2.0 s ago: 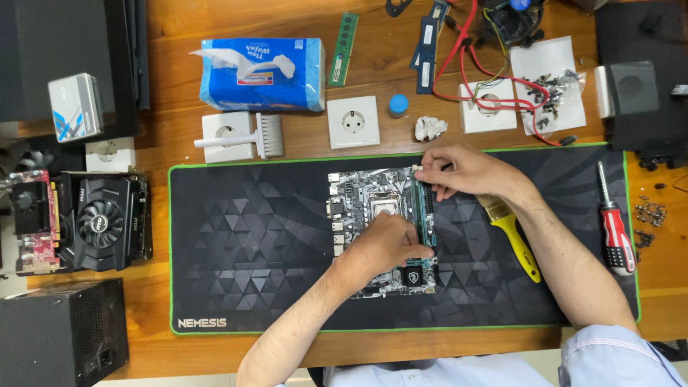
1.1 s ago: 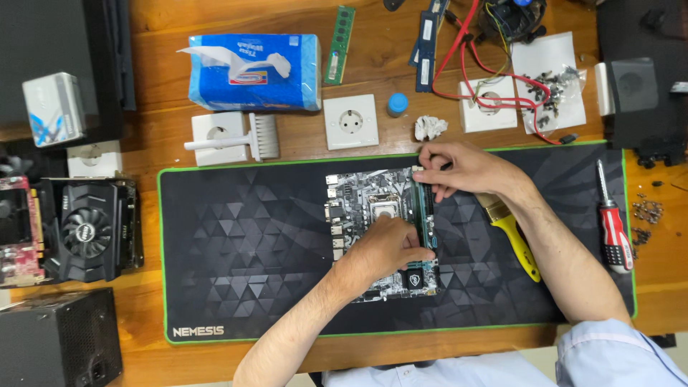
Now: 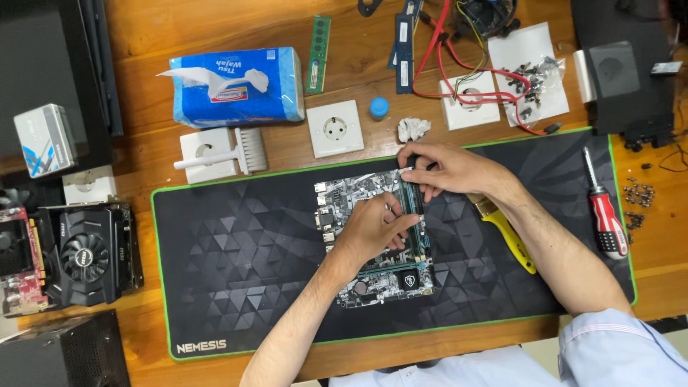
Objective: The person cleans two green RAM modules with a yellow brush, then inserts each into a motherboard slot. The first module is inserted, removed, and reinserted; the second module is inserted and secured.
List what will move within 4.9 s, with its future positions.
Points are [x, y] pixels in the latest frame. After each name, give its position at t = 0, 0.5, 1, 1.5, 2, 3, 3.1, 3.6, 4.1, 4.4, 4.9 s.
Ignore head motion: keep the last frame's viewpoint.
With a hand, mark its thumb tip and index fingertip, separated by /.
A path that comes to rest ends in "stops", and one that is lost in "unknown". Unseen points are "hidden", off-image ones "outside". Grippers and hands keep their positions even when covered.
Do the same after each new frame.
left hand: [419, 219]/[402, 219] [420, 222]/[401, 221] [421, 240]/[408, 244] [420, 256]/[414, 256] [420, 255]/[410, 256] [417, 265]/[406, 266] [415, 265]/[405, 266] [416, 268]/[407, 265] [419, 266]/[410, 261] [420, 265]/[411, 259] [420, 266]/[405, 256]
right hand: [403, 176]/[401, 167] [407, 180]/[404, 176] [411, 183]/[401, 172] [414, 219]/[405, 173] [413, 219]/[409, 174] [420, 207]/[403, 174] [422, 203]/[403, 173] [436, 192]/[404, 176] [435, 189]/[405, 175] [430, 189]/[406, 174] [427, 171]/[409, 165]

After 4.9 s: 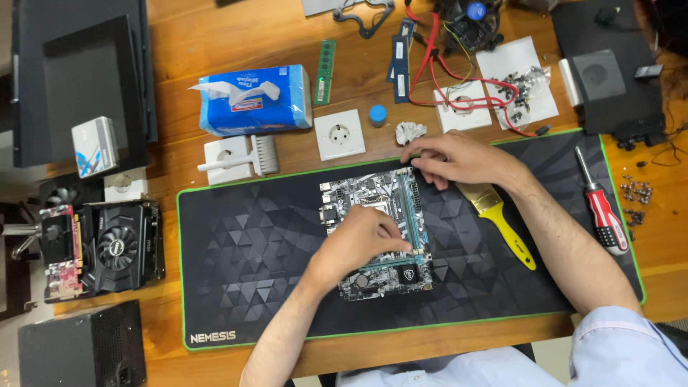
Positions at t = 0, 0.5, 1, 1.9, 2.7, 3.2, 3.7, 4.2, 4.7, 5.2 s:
green RAM module: [325, 72] [325, 72] [325, 72] [327, 63] [340, 55] [355, 130] [400, 194] [440, 214] [435, 215] [418, 203]
yellow paintbrush: [499, 220] [499, 220] [499, 220] [499, 220] [499, 220] [499, 220] [499, 220] [499, 220] [495, 207] [532, 214]
left hand: [413, 251]/[400, 244] [349, 162]/[349, 152] [346, 111]/[329, 98] [324, 92]/[330, 98] [325, 93]/[327, 88] [339, 161]/[328, 142] [385, 205]/[378, 177] [422, 216]/[437, 211] [414, 214]/[429, 209] [400, 210]/[419, 198]
right hand: [418, 164]/[403, 162] [394, 150]/[385, 144] [343, 94]/[336, 82] [337, 53]/[333, 39] [353, 36]/[352, 27] [383, 107]/[382, 87] [441, 183]/[434, 155] [484, 227]/[483, 195] [504, 242]/[522, 222] [547, 231]/[561, 217]

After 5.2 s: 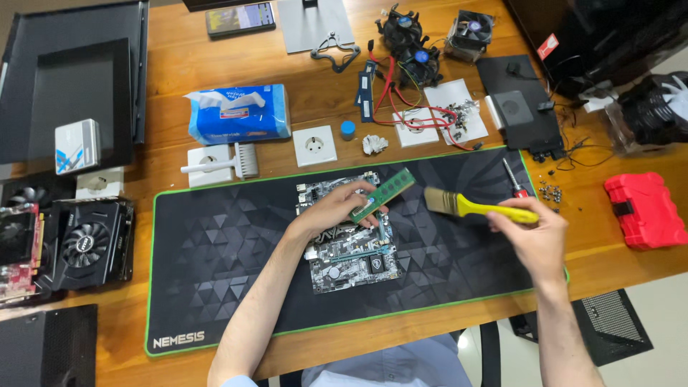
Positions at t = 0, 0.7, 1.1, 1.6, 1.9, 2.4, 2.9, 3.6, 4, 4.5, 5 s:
green RAM module: [383, 195] [372, 179] [360, 185] [349, 172] [346, 176] [342, 176] [339, 182] stops
yellow paintbrush: [475, 207] [394, 185] [384, 155] [373, 172] [383, 172] [377, 169] [386, 155] [399, 153] [407, 135] [409, 136] [383, 149]
left hand: [368, 198]/[384, 192] [355, 172]/[370, 174] [332, 162]/[360, 172] [325, 156]/[352, 165] [319, 160]/[342, 169] [329, 164]/[364, 172] [316, 164]/[349, 171] [325, 165]/[358, 168] [330, 165]/[362, 182] [326, 162]/[360, 180] [328, 164]/[359, 171]
right hand: [486, 217]/[495, 204] [402, 162]/[400, 157] [387, 135]/[385, 124] [370, 152]/[364, 144] [380, 137]/[380, 132] [366, 154]/[364, 146] [380, 137]/[379, 131] [404, 121]/[399, 118] [408, 115]/[409, 110] [417, 101]/[419, 100] [387, 127]/[384, 122]

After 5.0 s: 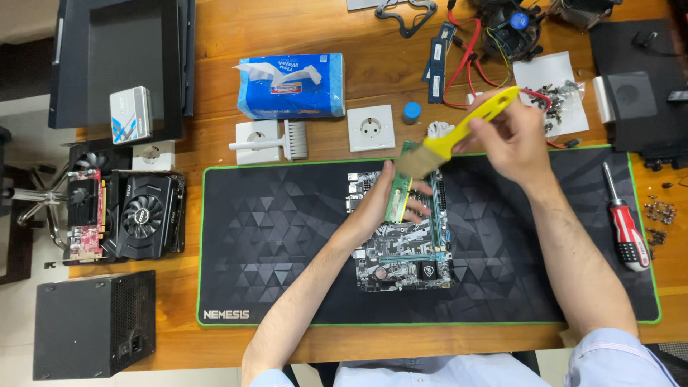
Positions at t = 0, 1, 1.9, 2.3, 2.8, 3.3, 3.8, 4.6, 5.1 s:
yellow paintbrush: [451, 139] [474, 141] [454, 132] [484, 106] [469, 160] [439, 162] [430, 179] [466, 120] [502, 123]
left hand: [388, 160]/[422, 167] [395, 167]/[417, 203] [375, 156]/[414, 162] [383, 159]/[420, 172] [404, 178]/[411, 179] [369, 156]/[410, 159] [370, 156]/[411, 161] [380, 161]/[415, 172] [388, 159]/[412, 160]
right hand: [469, 125]/[466, 118] [502, 109]/[499, 104] [466, 126]/[468, 113] [507, 99]/[506, 92] [495, 128]/[491, 122] [454, 143]/[449, 130] [438, 165]/[431, 152] [477, 112]/[478, 102] [521, 114]/[517, 103]

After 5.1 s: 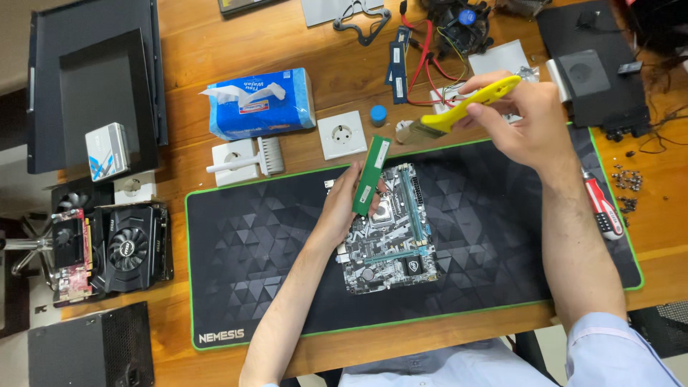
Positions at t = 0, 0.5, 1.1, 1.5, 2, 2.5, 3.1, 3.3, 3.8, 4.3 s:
green RAM module: [371, 176] [399, 186] [420, 196] [427, 200] [459, 217] [460, 203] [429, 184] [415, 185] [415, 196] [415, 208]
yellow paintbrush: [454, 115] [481, 172] [491, 223] [488, 230] stops
left hand: [357, 163]/[381, 161] [393, 180]/[410, 177] [416, 197]/[428, 189] [424, 193]/[438, 189] [456, 211]/[459, 202] [459, 203]/[455, 190] [426, 201]/[421, 195] [415, 201]/[410, 196] [422, 210]/[414, 213] [425, 218]/[418, 222]
right hand: [468, 105]/[464, 95] [507, 190]/[500, 173] [513, 253]/[493, 242] [506, 267]/[489, 246] [517, 246]/[502, 225] [470, 154]/[461, 143] [429, 144]/[422, 143] [410, 143]/[402, 139] [409, 156]/[401, 154] [412, 170]/[405, 162]

